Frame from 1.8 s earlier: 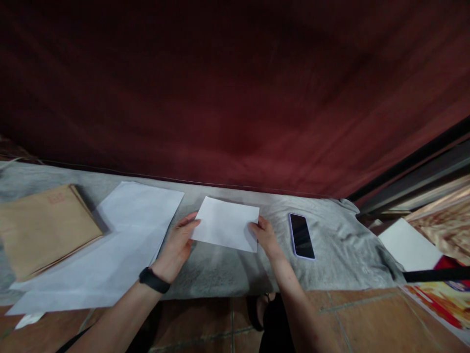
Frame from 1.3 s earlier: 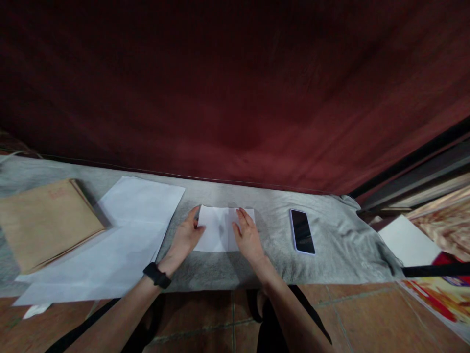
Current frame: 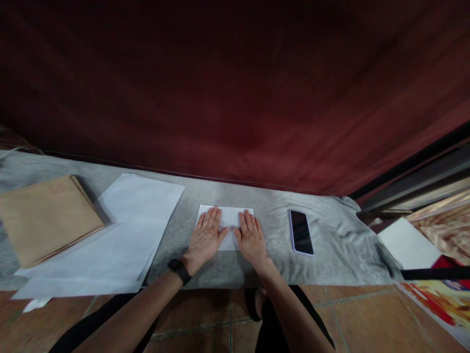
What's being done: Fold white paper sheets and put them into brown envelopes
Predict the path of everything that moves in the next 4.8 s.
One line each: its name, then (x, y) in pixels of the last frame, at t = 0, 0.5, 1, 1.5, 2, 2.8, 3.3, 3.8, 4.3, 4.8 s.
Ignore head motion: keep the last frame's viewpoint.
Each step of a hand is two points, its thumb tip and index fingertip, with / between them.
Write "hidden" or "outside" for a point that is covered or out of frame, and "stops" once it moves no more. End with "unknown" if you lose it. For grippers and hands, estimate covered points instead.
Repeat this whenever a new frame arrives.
folded white paper sheet: (224, 227) (225, 228) (225, 228) (224, 227) (225, 225) (231, 217) (215, 223) (217, 230) (217, 234) (216, 234)
left hand: (227, 229)/(221, 212) (216, 228)/(208, 211) (215, 228)/(209, 212) (204, 232)/(202, 218) unknown
right hand: (236, 230)/(241, 214) (248, 229)/(254, 215) (222, 238)/(226, 220) (231, 234)/(236, 218) (221, 242)/(227, 220) (247, 219)/(245, 215) (243, 234)/(245, 235) (249, 229)/(247, 223) (220, 237)/(221, 221) (221, 236)/(220, 220)

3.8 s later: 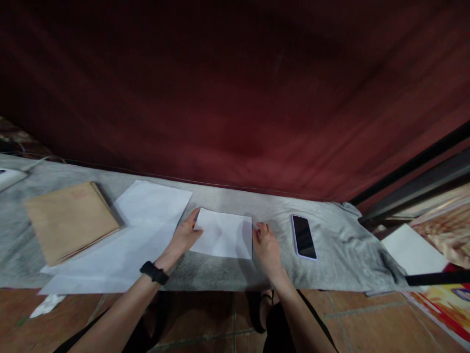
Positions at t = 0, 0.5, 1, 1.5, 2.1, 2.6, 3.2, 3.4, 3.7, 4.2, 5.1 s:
left hand: (202, 232)/(200, 213) (201, 236)/(203, 217) (231, 244)/(227, 225) (223, 239)/(216, 220) (221, 239)/(211, 220) (221, 239)/(211, 220) (229, 249)/(226, 229) (231, 252)/(228, 233) (224, 255)/(220, 236) (234, 261)/(234, 241) (231, 256)/(237, 240)
right hand: (253, 233)/(251, 227) (225, 241)/(226, 225) (227, 240)/(225, 224) (236, 235)/(239, 221) (246, 235)/(251, 221) (254, 236)/(253, 232) (249, 238)/(247, 244) (249, 238)/(247, 243) (249, 239)/(247, 242) (249, 238)/(248, 242) (251, 236)/(249, 226)

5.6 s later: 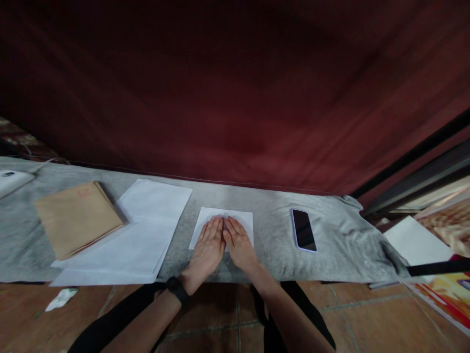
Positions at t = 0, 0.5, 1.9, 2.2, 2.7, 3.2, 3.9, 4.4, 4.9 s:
folded white paper sheet: (224, 227) (224, 228) (230, 230) (252, 208) (229, 231) stops
left hand: (220, 240)/(223, 222) (215, 234)/(214, 218) (207, 223)/(205, 210) (212, 220)/(218, 216) unknown
right hand: (226, 233)/(224, 220) (225, 233)/(227, 219) (220, 250)/(219, 225) (266, 216)/(257, 205) (265, 225)/(265, 216) (227, 236)/(228, 222) (234, 235)/(232, 220) (244, 231)/(246, 218) (226, 229)/(225, 217)

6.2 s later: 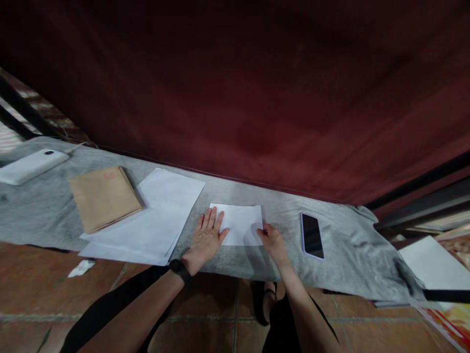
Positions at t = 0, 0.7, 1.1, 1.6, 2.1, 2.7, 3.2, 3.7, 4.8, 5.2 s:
left hand: (226, 230)/(222, 214) (242, 237)/(242, 221) (238, 227)/(235, 212) (223, 223)/(223, 209) (222, 223)/(220, 211) (220, 223)/(219, 210) (235, 232)/(235, 218) stops
right hand: (261, 230)/(259, 235) (260, 231)/(261, 236) (260, 232)/(260, 237) (260, 232)/(263, 238) (259, 231)/(261, 238) (260, 231)/(263, 237) (262, 224)/(262, 216) (237, 223)/(237, 213) (261, 225)/(263, 216) (264, 229)/(263, 226)

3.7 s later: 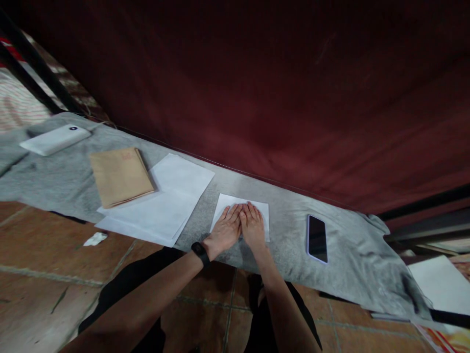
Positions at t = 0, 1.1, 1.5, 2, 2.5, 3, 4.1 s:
left hand: (241, 226)/(245, 212) (239, 228)/(242, 215) (238, 227)/(243, 214) (237, 228)/(244, 215) (239, 224)/(244, 211) (236, 223)/(240, 210) (230, 220)/(232, 206)
right hand: (243, 216)/(243, 206) (266, 221)/(269, 212) (268, 225)/(267, 222) (268, 228)/(267, 227) (243, 223)/(243, 212) (251, 222)/(255, 209) (266, 222)/(266, 227)

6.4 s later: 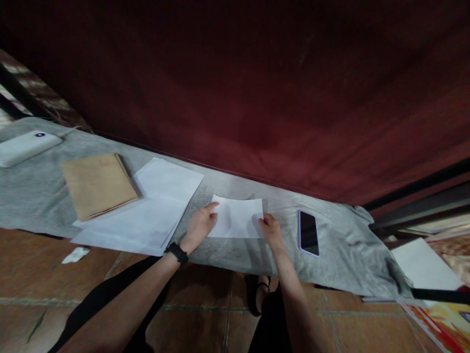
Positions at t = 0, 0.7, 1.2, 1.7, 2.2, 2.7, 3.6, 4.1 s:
left hand: (214, 214)/(216, 205) (214, 215)/(218, 204) (214, 214)/(215, 203) (246, 224)/(242, 208) (233, 220)/(225, 204) (229, 221)/(225, 203) (235, 234)/(236, 218) (235, 235)/(236, 218)
right hand: (260, 220)/(258, 222) (232, 221)/(238, 208) (244, 219)/(252, 207) (245, 220)/(251, 208) (244, 220)/(252, 208) (245, 221)/(253, 209) (252, 222)/(259, 210) (243, 223)/(245, 210)

